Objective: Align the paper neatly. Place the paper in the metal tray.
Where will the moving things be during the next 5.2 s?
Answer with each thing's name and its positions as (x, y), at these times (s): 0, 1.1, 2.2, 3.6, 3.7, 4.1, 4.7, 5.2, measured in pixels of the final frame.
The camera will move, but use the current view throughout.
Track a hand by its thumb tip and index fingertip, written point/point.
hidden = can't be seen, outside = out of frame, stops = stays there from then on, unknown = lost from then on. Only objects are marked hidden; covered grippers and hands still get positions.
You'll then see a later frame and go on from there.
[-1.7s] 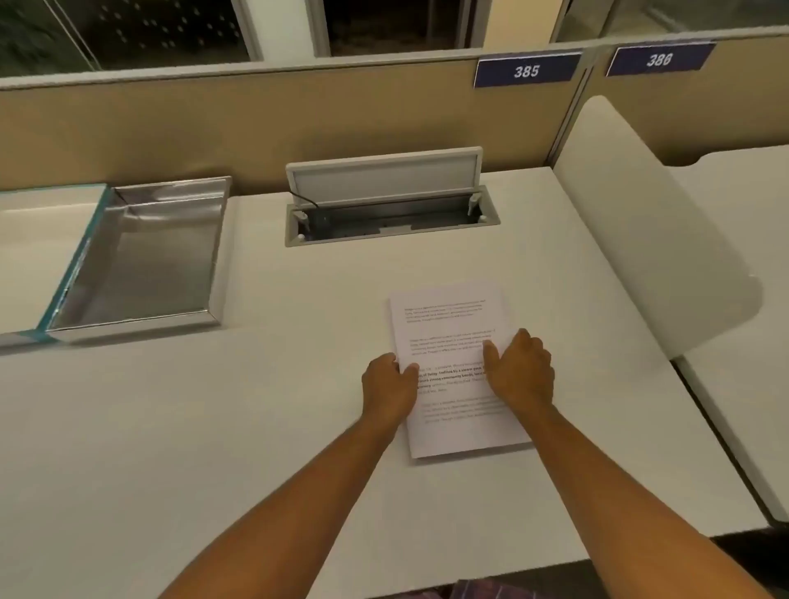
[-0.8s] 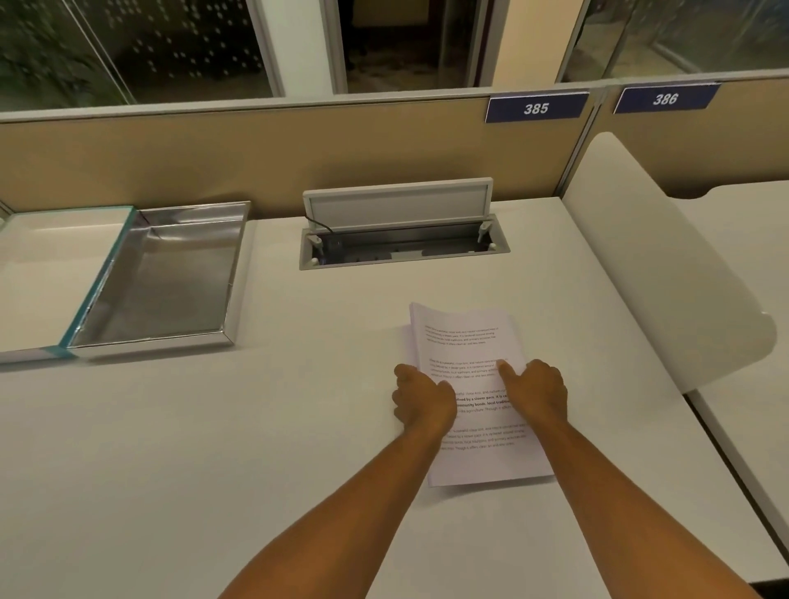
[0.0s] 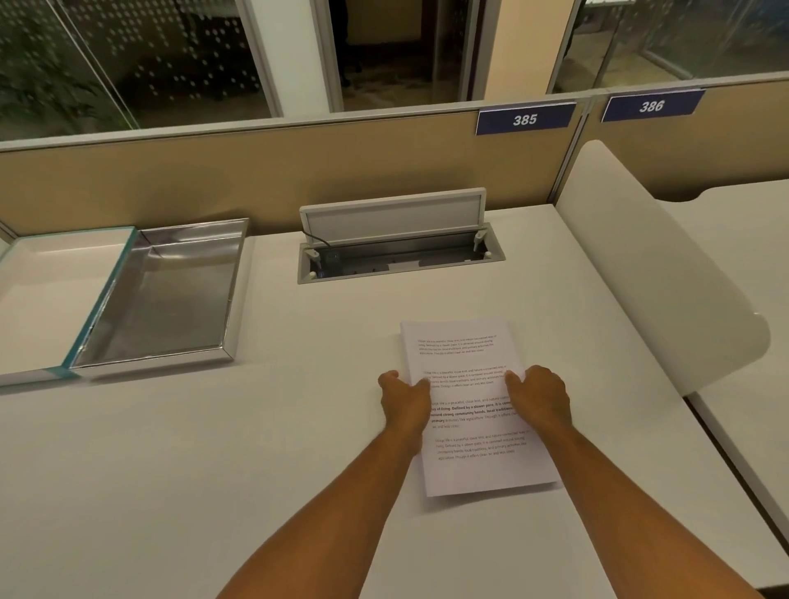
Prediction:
stack of printed paper: (472, 405) (356, 360) (326, 350) (190, 297) (193, 297) (186, 297) (177, 294) (179, 296)
left hand: (425, 384)/(409, 377) (285, 374)/(283, 345) (243, 355)/(258, 334) (125, 286)/(127, 287) (129, 290)/(133, 290) (137, 291)/(144, 285) (128, 283)/(127, 280) outside
right hand: (513, 374)/(523, 388) (414, 358)/(399, 343) (370, 344)/(362, 342) (211, 277)/(219, 279) (211, 279)/(222, 280) (194, 275)/(201, 284) (173, 321)/(196, 306) (165, 337)/(194, 314)

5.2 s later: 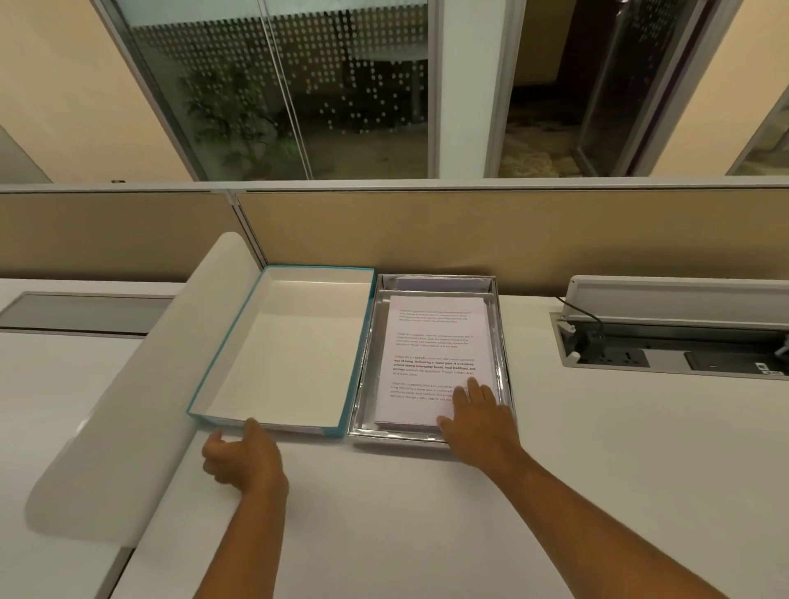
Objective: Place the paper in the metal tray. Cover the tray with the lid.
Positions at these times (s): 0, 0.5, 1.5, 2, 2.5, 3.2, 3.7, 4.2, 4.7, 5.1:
teal and white box lid: (293, 347) (297, 343) (396, 304) (423, 333) (429, 340) (432, 336) (432, 352) (433, 356) stops
left hand: (255, 423)/(235, 438) (281, 414)/(267, 413) (388, 405)/(363, 361) (398, 408)/(370, 375) (362, 381)/(363, 393) (360, 369)/(369, 380) (359, 399)/(366, 413) (413, 394)/(377, 335) (400, 399)/(387, 325) (415, 351)/(400, 292)
right hand: (442, 415)/(459, 388) (438, 417)/(459, 387) (447, 294)/(456, 292) (477, 355)/(490, 361) (499, 365)/(499, 375) (506, 364)/(508, 378) (504, 391)/(508, 405) (472, 334)/(493, 313) (462, 316)/(482, 296) (456, 339)/(482, 309)

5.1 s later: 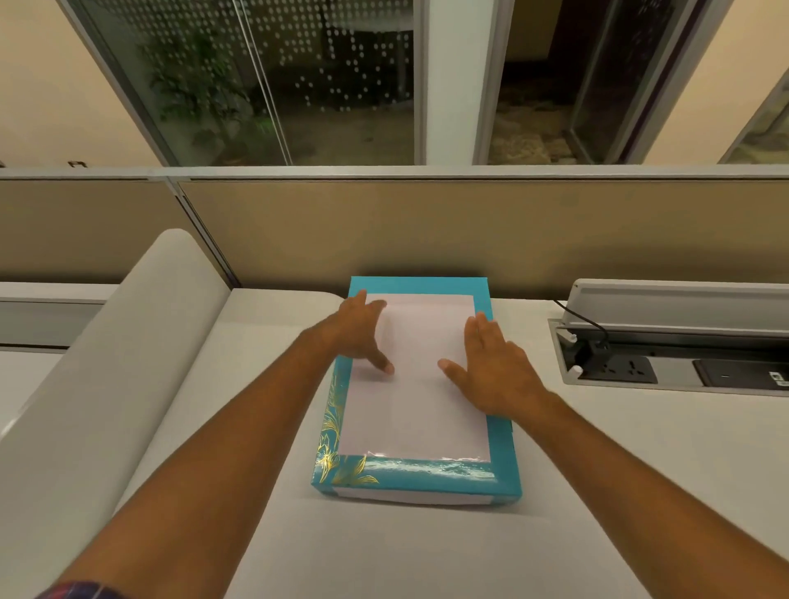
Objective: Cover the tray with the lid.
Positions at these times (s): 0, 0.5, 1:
left hand: (395, 372)/(379, 299) (427, 349)/(392, 302) (420, 353)/(385, 314)
right hand: (443, 358)/(473, 319) (440, 439)/(468, 386) (442, 434)/(467, 384)

